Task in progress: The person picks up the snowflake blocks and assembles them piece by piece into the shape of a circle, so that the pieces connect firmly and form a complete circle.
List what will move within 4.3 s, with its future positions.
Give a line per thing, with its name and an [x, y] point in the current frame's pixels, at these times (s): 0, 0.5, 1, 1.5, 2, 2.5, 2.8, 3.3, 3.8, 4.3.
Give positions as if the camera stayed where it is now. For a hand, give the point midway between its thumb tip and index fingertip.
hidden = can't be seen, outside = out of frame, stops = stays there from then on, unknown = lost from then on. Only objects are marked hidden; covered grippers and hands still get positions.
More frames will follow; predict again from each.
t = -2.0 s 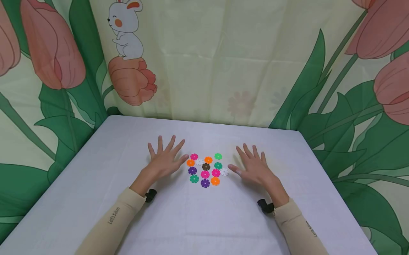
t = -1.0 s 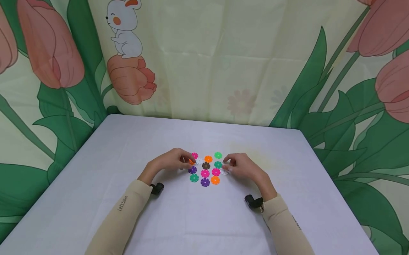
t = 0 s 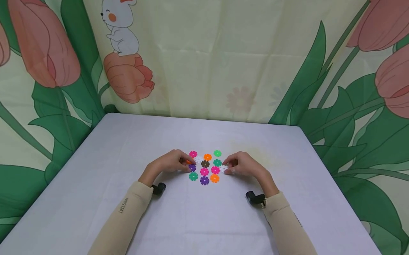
purple snowflake block: [192, 168] [191, 167] [190, 165] [195, 164] [201, 164] stops
white snowflake block: [224, 169] [224, 169] [224, 168] [224, 169] [213, 167] [209, 169] stops
right hand: [226, 170] [228, 169] [229, 170] [228, 170] [217, 168] [213, 171] stops

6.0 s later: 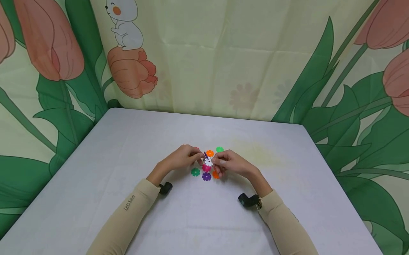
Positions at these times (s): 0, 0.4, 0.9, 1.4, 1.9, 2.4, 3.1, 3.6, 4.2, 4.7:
right hand: [215, 167] [214, 166] [219, 159] [222, 158] [222, 159] [226, 159] [226, 161] [220, 160] [215, 165] [215, 164]

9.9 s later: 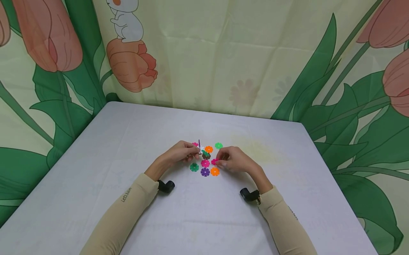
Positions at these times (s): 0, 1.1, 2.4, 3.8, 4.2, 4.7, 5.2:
purple snowflake block: [199, 143] [200, 144] [198, 142] [198, 143] [199, 142] [202, 141] [207, 137]
pink snowflake block: [215, 161] [214, 154] [212, 156] [210, 156] stops
right hand: [219, 164] [217, 155] [215, 158] [214, 159] [212, 159] [211, 164] [213, 162]

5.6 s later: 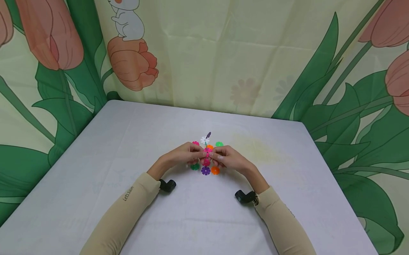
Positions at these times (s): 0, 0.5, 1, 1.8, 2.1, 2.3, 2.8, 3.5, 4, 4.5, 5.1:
orange snowflake block: [215, 170] [215, 170] [215, 170] [217, 162] [216, 160] [216, 160] [217, 156] [216, 153] [213, 153] [213, 152] [211, 150]
right hand: [213, 160] [214, 161] [218, 170] [219, 166] [219, 166] [219, 164] [220, 160] [218, 157] [217, 157] [215, 157] [213, 156]

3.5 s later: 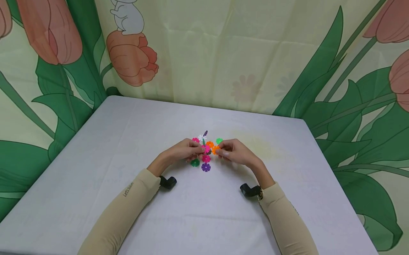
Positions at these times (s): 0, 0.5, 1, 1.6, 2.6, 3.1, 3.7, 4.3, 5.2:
purple snowflake block: [205, 133] [205, 134] [204, 134] [203, 132] [201, 130] [200, 130] [199, 131] [202, 129] [201, 126]
white snowflake block: [201, 138] [201, 139] [201, 139] [199, 137] [197, 135] [197, 136] [196, 136] [198, 135] [196, 130]
teal snowflake block: [204, 142] [204, 142] [203, 142] [202, 140] [201, 139] [200, 139] [199, 140] [200, 138] [198, 135]
pink snowflake block: [206, 149] [206, 149] [205, 148] [205, 147] [204, 146] [203, 146] [203, 146] [203, 144] [199, 140]
orange snowflake block: [216, 150] [214, 150] [213, 150] [211, 147] [210, 146] [209, 146] [208, 147] [208, 145] [205, 144]
left hand: [206, 154] [206, 154] [205, 153] [205, 152] [204, 151] [204, 151] [203, 151] [204, 150] [201, 144]
right hand: [218, 154] [217, 154] [216, 154] [213, 153] [212, 153] [212, 153] [210, 153] [210, 151] [209, 162]

